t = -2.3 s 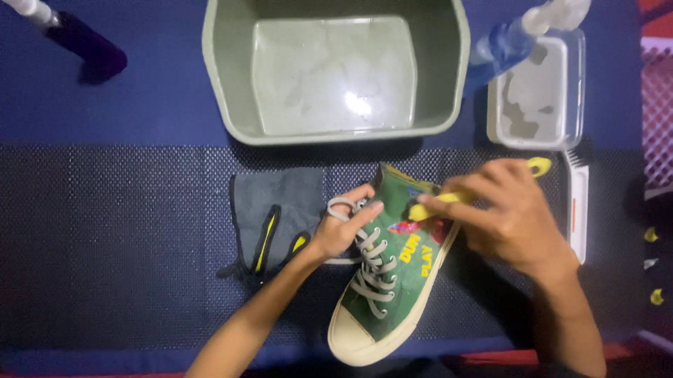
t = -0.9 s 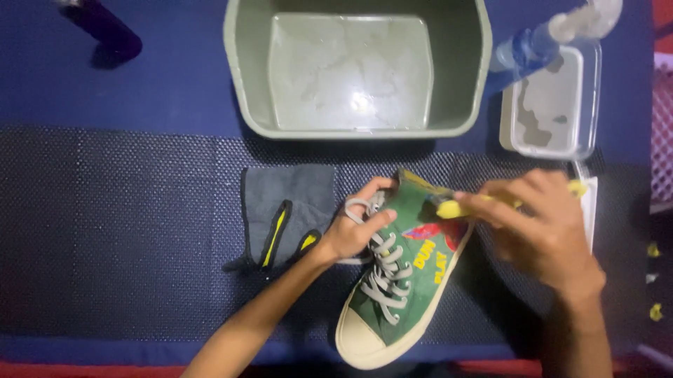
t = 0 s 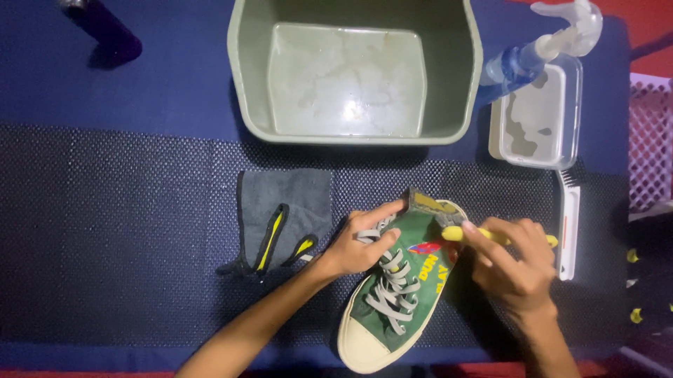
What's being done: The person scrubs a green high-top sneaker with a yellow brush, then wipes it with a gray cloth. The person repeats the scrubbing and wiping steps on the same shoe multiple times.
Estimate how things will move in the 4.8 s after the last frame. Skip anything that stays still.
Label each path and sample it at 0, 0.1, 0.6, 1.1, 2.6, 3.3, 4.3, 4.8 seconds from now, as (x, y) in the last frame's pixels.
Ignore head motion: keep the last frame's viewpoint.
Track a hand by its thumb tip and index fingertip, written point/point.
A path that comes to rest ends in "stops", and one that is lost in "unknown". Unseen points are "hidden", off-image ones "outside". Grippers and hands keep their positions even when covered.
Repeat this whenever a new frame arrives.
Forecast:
yellow brush: (494, 236) (468, 232) (466, 235) (477, 234) (517, 234) (473, 204) (479, 213) (464, 213)
left hand: (394, 235)/(407, 212) (395, 235)/(406, 215) (394, 236)/(405, 211) (392, 236)/(400, 211) (387, 221)/(388, 211) (381, 214)/(381, 213) (376, 205)/(370, 213) (372, 210)/(374, 205)
right hand: (483, 238)/(457, 227) (457, 236)/(436, 225) (456, 229)/(435, 230) (467, 229)/(447, 232) (507, 236)/(501, 225) (453, 209)/(443, 200) (473, 211)/(466, 202) (457, 212)/(453, 211)

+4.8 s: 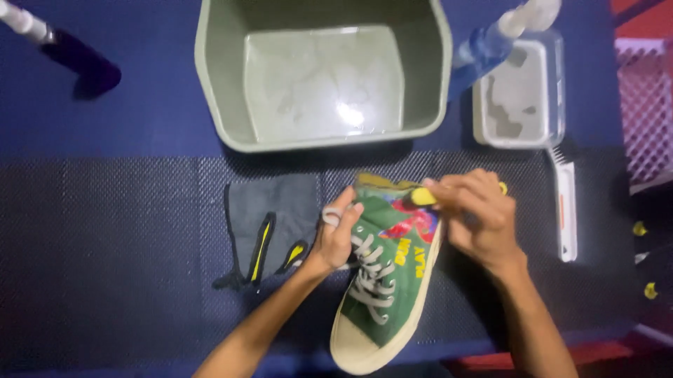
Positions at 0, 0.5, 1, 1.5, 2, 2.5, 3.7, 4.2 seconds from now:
yellow brush: (450, 194) (474, 187) (463, 185) (486, 185) (471, 181) (465, 181) (474, 195) (468, 197)
left hand: (360, 201)/(363, 195) (366, 198)/(376, 199) (369, 197)/(380, 198) (365, 197)/(377, 197) (365, 200)/(371, 204) (370, 197)/(364, 212) (375, 209)/(369, 216) (380, 213)/(381, 213)
right hand: (443, 194)/(437, 193) (458, 189)/(453, 183) (448, 189)/(446, 186) (465, 190)/(462, 189) (455, 190)/(443, 189) (454, 187)/(440, 184) (459, 201)/(438, 196) (419, 212)/(407, 201)

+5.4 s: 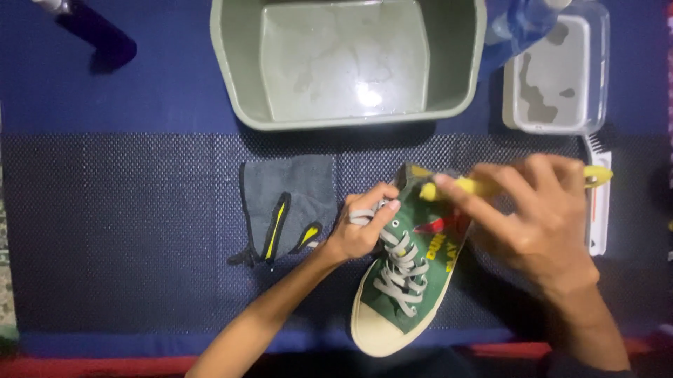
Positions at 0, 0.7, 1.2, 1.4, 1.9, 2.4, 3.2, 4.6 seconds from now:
yellow brush: (505, 184) (502, 184) (486, 187) (498, 186) (487, 201) (459, 201) (473, 176) (479, 193)
left hand: (393, 203)/(396, 206) (388, 197)/(388, 204) (385, 194)/(387, 204) (387, 193)/(387, 202) (384, 191)/(383, 201) (383, 191)/(381, 201) (384, 200)/(387, 204) (387, 224)/(380, 219)
right hand: (443, 199)/(432, 191) (438, 202)/(430, 192) (429, 202)/(422, 185) (446, 193)/(432, 186) (456, 206)/(432, 194) (425, 208)/(406, 200) (422, 188)/(413, 169) (432, 215)/(414, 203)

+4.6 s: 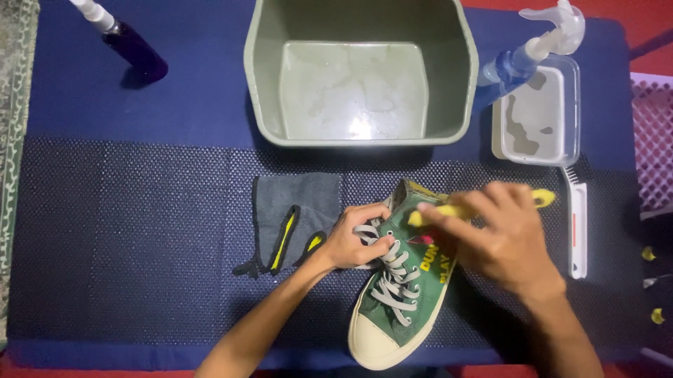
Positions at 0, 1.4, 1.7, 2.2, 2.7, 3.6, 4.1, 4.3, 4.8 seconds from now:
yellow brush: (475, 209) (470, 223) (486, 219) (472, 231) (502, 213) (522, 198) (500, 197) (484, 195) (510, 201)
left hand: (391, 238)/(384, 233) (390, 233)/(382, 229) (389, 232)/(381, 228) (388, 232)/(379, 228) (389, 232)/(380, 229) (374, 225)/(361, 221) stops
right hand: (433, 230)/(418, 216) (437, 243)/(417, 226) (469, 233)/(433, 217) (456, 244)/(430, 225) (498, 224)/(464, 207) (498, 207)/(482, 191) (479, 199)/(459, 187) (465, 201)/(443, 190) (494, 205)/(465, 187)

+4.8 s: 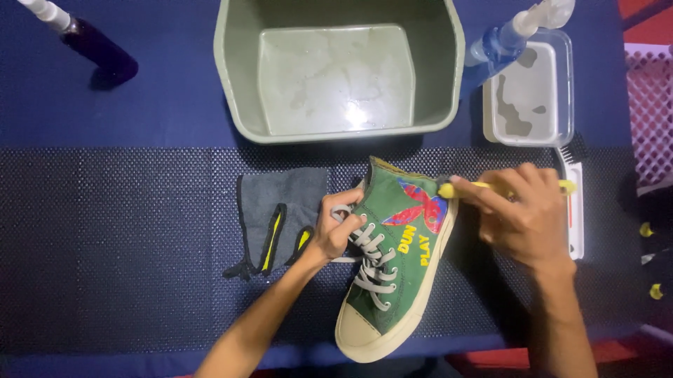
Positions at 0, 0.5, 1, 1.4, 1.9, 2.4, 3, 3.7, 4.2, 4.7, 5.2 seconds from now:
green high-top sneaker: (393, 259) (394, 261) (395, 261) (397, 261) (402, 266) (395, 264) (402, 270) (405, 287) (388, 260) (372, 273) (381, 285)
yellow brush: (500, 189) (485, 194) (477, 186) (483, 180) (520, 192) (468, 213) (486, 205) (513, 228) stops
gray cloth with yellow trim: (281, 217) (281, 217) (281, 217) (281, 217) (281, 217) (281, 217) (281, 217) (304, 213) (459, 199) (438, 218) (439, 220)
left hand: (363, 217)/(346, 219) (365, 219)/(347, 221) (365, 221)/(346, 222) (367, 220)/(348, 221) (374, 220)/(358, 224) (377, 218)/(366, 224) (391, 229)/(388, 229) (392, 225)/(385, 226) (364, 208)/(364, 209) (365, 205)/(378, 204) (387, 225)/(411, 209)
right hand: (485, 193)/(454, 175) (471, 195)/(455, 183) (469, 182)/(442, 175) (464, 180)/(445, 170) (498, 196)/(471, 184) (452, 225)/(414, 211) (496, 200)/(493, 175) (334, 227)/(342, 206) (453, 237)/(462, 227) (402, 266)/(393, 228) (417, 268)/(408, 228)

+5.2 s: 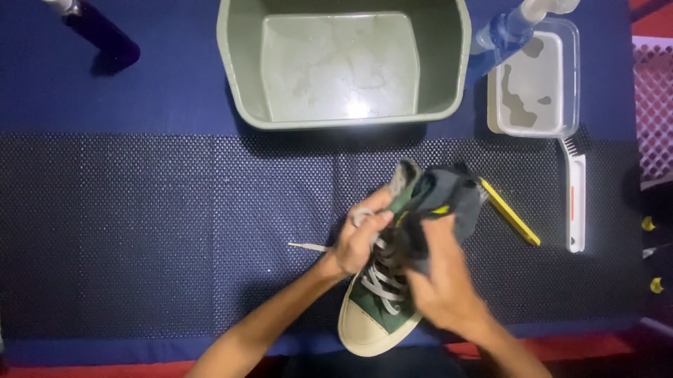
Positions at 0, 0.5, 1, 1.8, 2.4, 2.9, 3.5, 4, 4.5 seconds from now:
green high-top sneaker: (381, 271) (404, 261) (383, 269) (388, 270) (379, 285) (380, 289) (394, 248) (396, 247) (387, 250)
gray cloth with yellow trim: (440, 208) (570, 181) (447, 223) (438, 217) (432, 215) (440, 211) (488, 199) (564, 226) (449, 231)
left hand: (387, 211)/(411, 196) (399, 216)/(401, 226) (392, 215)/(400, 222) (391, 211)/(411, 201) (377, 203)/(386, 208) (380, 205)/(391, 209) (368, 192)/(372, 199) (367, 192)/(362, 202) (364, 190)/(360, 201)
right hand: (417, 255)/(408, 215) (637, 240)/(638, 241) (404, 251)/(422, 198) (440, 265)/(421, 228) (411, 272)/(399, 223) (420, 274)/(423, 210) (477, 238)/(471, 177) (586, 252)/(649, 248) (470, 277)/(442, 233)

